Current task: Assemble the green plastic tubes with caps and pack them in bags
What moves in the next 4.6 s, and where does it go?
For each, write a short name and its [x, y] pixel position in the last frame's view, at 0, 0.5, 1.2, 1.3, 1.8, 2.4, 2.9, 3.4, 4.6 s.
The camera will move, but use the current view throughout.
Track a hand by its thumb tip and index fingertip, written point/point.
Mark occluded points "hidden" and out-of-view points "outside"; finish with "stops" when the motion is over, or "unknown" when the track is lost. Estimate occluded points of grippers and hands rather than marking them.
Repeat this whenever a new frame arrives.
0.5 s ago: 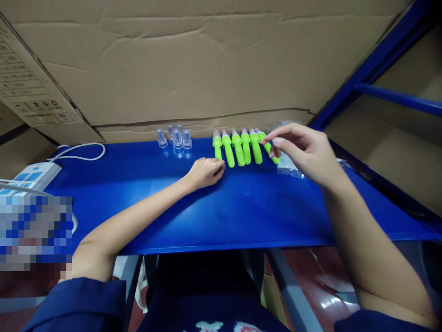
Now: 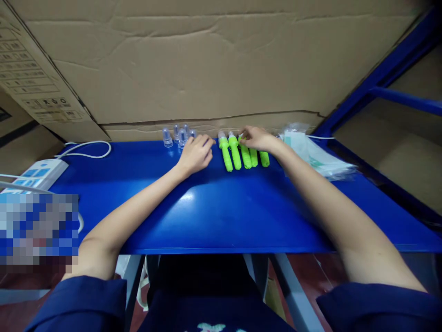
green plastic tube: [235, 151] [235, 153] [232, 159] [232, 159] [234, 148] [231, 152] [226, 157] [224, 158] [216, 162]
clear plastic cap: [192, 135] [194, 142] [201, 148] [201, 148] [205, 149] [201, 147] [200, 147] [204, 151] [193, 143]
left hand: [209, 150]/[212, 144] [195, 140]/[197, 129] [205, 152]/[206, 139] [206, 153]/[207, 138] [210, 151]/[208, 139] [204, 142]/[197, 137] [203, 141]/[195, 137] [208, 148]/[202, 142] [196, 136]/[191, 131]
right hand: [241, 143]/[238, 137] [230, 146]/[232, 139] [225, 151]/[230, 142] [226, 149]/[231, 141] [227, 132]/[234, 126] [225, 134]/[231, 130] [222, 141]/[226, 137] [218, 141]/[223, 139] [204, 159]/[208, 143]

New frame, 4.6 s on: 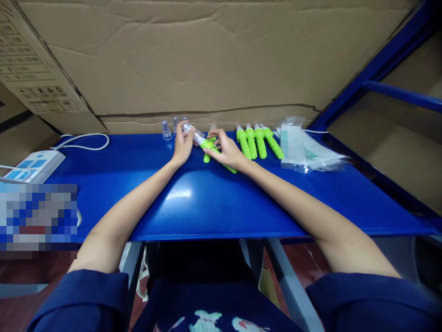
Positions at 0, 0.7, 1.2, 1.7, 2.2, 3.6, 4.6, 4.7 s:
green plastic tube: [215, 152] [216, 145] [216, 145] [217, 145] [217, 145] [206, 137] [206, 133] [207, 133]
clear plastic cap: [193, 133] [197, 132] [197, 134] [198, 135] [197, 133] [179, 128] [175, 128] [175, 129]
left hand: [195, 126]/[190, 123] [212, 142]/[195, 122] [213, 140]/[197, 126] [212, 140]/[196, 127] [214, 140]/[195, 124] [189, 127]/[173, 115] [190, 120]/[170, 119] [189, 121]/[171, 120]
right hand: [203, 150]/[207, 135] [204, 149]/[212, 139] [204, 151]/[210, 144] [208, 151]/[212, 136] [206, 147]/[213, 143] [219, 139]/[219, 147] [209, 141]/[214, 130] [212, 140]/[215, 132]

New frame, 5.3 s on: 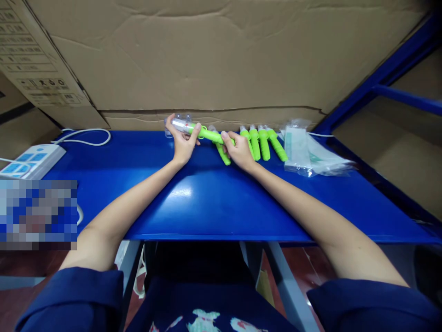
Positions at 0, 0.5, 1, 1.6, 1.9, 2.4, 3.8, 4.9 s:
green plastic tube: [211, 136] [211, 130] [209, 133] [205, 131] [209, 132] [205, 128] [218, 136] [231, 140]
clear plastic cap: [182, 125] [176, 123] [179, 125] [174, 124] [178, 124] [173, 124] [187, 119] [220, 129]
left hand: [200, 125]/[179, 114] [191, 120]/[171, 112] [197, 124]/[175, 113] [186, 118]/[168, 114] [191, 120]/[172, 113] [184, 115]/[169, 116] [199, 119]/[177, 103] [183, 137]/[185, 117]
right hand: [223, 132]/[225, 147] [219, 136]/[220, 130] [228, 126]/[227, 143] [218, 138]/[215, 130] [224, 135]/[220, 133] [215, 136]/[216, 122] [215, 145]/[216, 136] [224, 143]/[227, 150]

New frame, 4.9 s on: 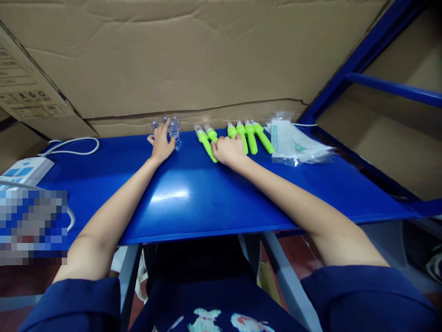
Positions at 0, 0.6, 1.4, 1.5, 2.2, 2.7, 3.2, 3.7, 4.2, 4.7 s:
green plastic tube: [207, 145] [194, 149] stops
green plastic tube: [213, 138] [204, 142] [202, 143] [202, 148] stops
green plastic tube: [233, 135] [233, 135] [233, 135] [233, 135] [222, 139] [209, 143] [204, 148] [203, 149] [194, 135] [196, 135]
clear plastic cap: [176, 137] [173, 135] [187, 137] [186, 137] [185, 136] [171, 129] [188, 129] [186, 135] [167, 128] [169, 124]
left hand: [173, 139]/[172, 120] [177, 141]/[176, 124] [189, 145]/[190, 129] [189, 145]/[190, 129] [189, 145]/[189, 128] [172, 119]/[167, 123] [197, 136]/[187, 122] [201, 144]/[187, 127] [173, 119]/[165, 120] [178, 121]/[165, 114]
right hand: [212, 142]/[216, 148] [193, 155]/[202, 140] [195, 154]/[195, 141] [202, 144]/[204, 135] [220, 139]/[220, 128] [207, 145]/[202, 131] [196, 146]/[200, 127] [195, 150]/[198, 130] [205, 142]/[203, 133] [206, 127]/[209, 144]

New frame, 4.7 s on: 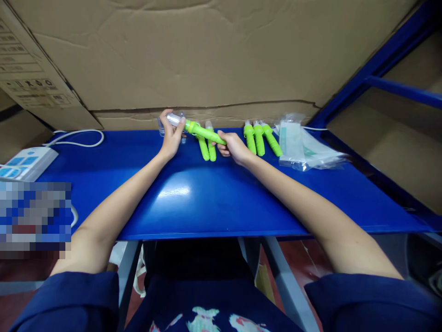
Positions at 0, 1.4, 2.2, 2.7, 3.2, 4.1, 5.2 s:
green plastic tube: [204, 133] [202, 135] [202, 133] [201, 136] [198, 135] [203, 140] [221, 145]
clear plastic cap: [175, 120] [176, 120] [177, 122] [177, 122] [173, 125] [181, 125] [214, 127]
left hand: [185, 117]/[172, 109] [191, 117]/[172, 107] [190, 119]/[175, 114] [190, 120]/[175, 114] [185, 119]/[171, 116] [197, 123]/[179, 110] [169, 134]/[170, 119]
right hand: [213, 125]/[215, 142] [212, 130]/[212, 143] [210, 141]/[211, 131] [206, 130]/[211, 146] [211, 143]/[210, 136] [203, 141]/[207, 140] [218, 138]/[222, 143]

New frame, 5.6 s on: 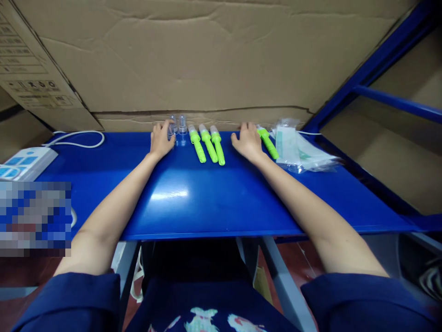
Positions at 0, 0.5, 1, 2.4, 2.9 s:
green plastic tube: [244, 143] [240, 144] [233, 142] [203, 133] [203, 135]
clear plastic cap: [168, 133] [178, 137] [179, 135] [176, 125] [177, 125]
left hand: [173, 138]/[174, 124] [182, 142]/[183, 129] [186, 141]/[181, 125] [193, 128]/[174, 118] [190, 125]/[175, 117]
right hand: [234, 134]/[238, 130] [234, 137]/[239, 132] [230, 137]/[229, 125] [211, 142]/[210, 127] [216, 127]/[216, 148]

